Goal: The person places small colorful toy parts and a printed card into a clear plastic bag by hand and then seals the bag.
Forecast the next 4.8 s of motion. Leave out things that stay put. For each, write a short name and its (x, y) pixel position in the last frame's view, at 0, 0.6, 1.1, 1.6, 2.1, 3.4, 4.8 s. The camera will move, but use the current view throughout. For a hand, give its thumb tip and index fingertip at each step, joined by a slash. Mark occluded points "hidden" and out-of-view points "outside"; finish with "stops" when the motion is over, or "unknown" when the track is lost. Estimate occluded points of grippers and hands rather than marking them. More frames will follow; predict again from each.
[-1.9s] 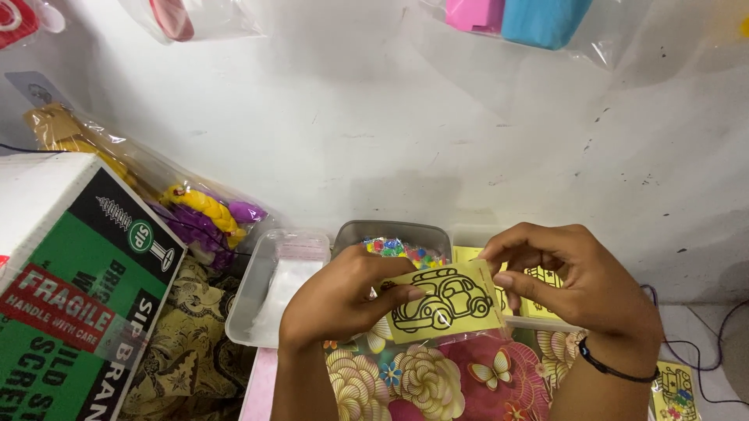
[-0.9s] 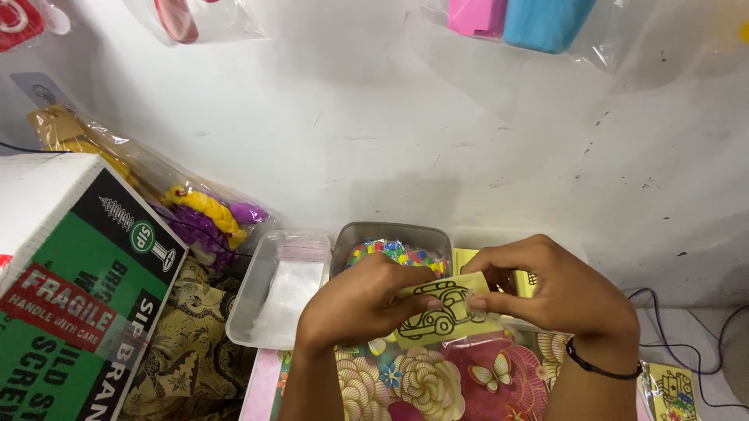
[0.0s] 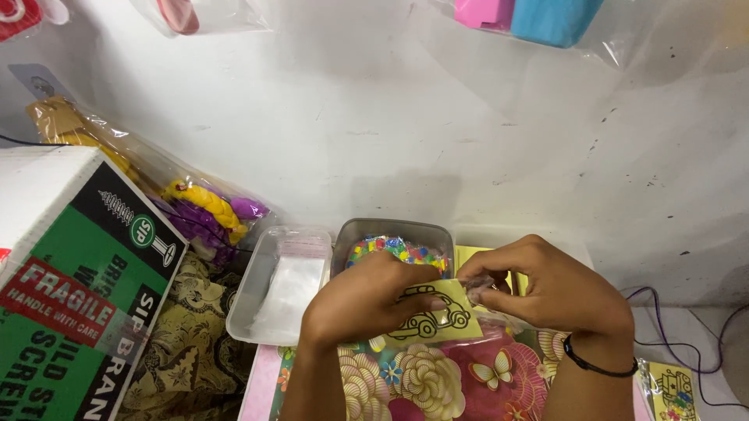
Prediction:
yellow card with car drawing: (424, 313) (415, 308) (416, 308) (413, 310) (425, 288) (392, 263) (406, 295)
clear plastic bag: (445, 312) (440, 309) (439, 307) (437, 307) (449, 284) (415, 257) (434, 291)
left hand: (439, 308)/(426, 295) (430, 301)/(422, 287) (432, 300)/(421, 290) (431, 298)/(438, 281) (414, 291)/(423, 262) (382, 266)/(388, 246) (405, 288)/(400, 272)
right hand: (487, 303)/(461, 288) (495, 282)/(464, 282) (476, 308)/(447, 284) (457, 295)/(450, 304) (483, 271)/(465, 270) (425, 287)/(427, 278) (505, 275)/(505, 252)

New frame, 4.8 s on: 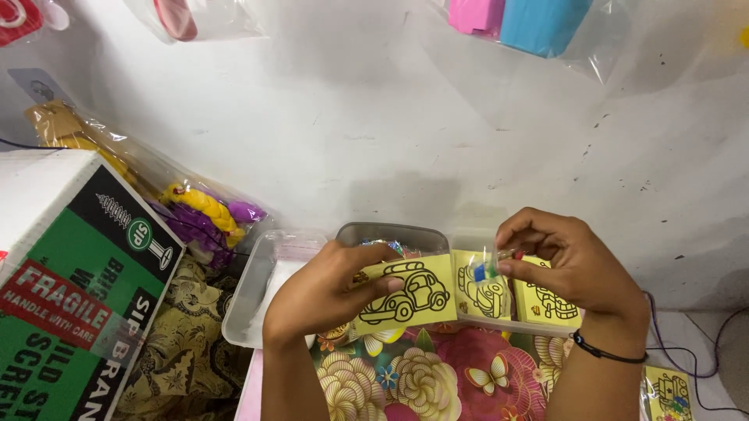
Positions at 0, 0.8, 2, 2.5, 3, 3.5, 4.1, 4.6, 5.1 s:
yellow card with car drawing: (403, 294) (405, 297) (410, 294) (404, 301) (413, 292) (412, 295) (417, 297) (420, 293) (422, 294)
strip of small colorful toy parts: (494, 267) (457, 276) (438, 269) (433, 286) (423, 274) (417, 275) (408, 276) (406, 275) (401, 275)
left hand: (402, 287)/(397, 272) (399, 291)/(402, 275) (407, 289)/(406, 273) (401, 291)/(407, 283) (404, 284)/(410, 273) stops
right hand: (500, 275)/(500, 252) (461, 278)/(468, 267) (434, 263)/(451, 267) (442, 285)/(431, 285) (432, 275)/(441, 277) (436, 270)/(438, 277) (436, 272)/(431, 274) (440, 273)/(441, 271) (433, 274)/(438, 266)

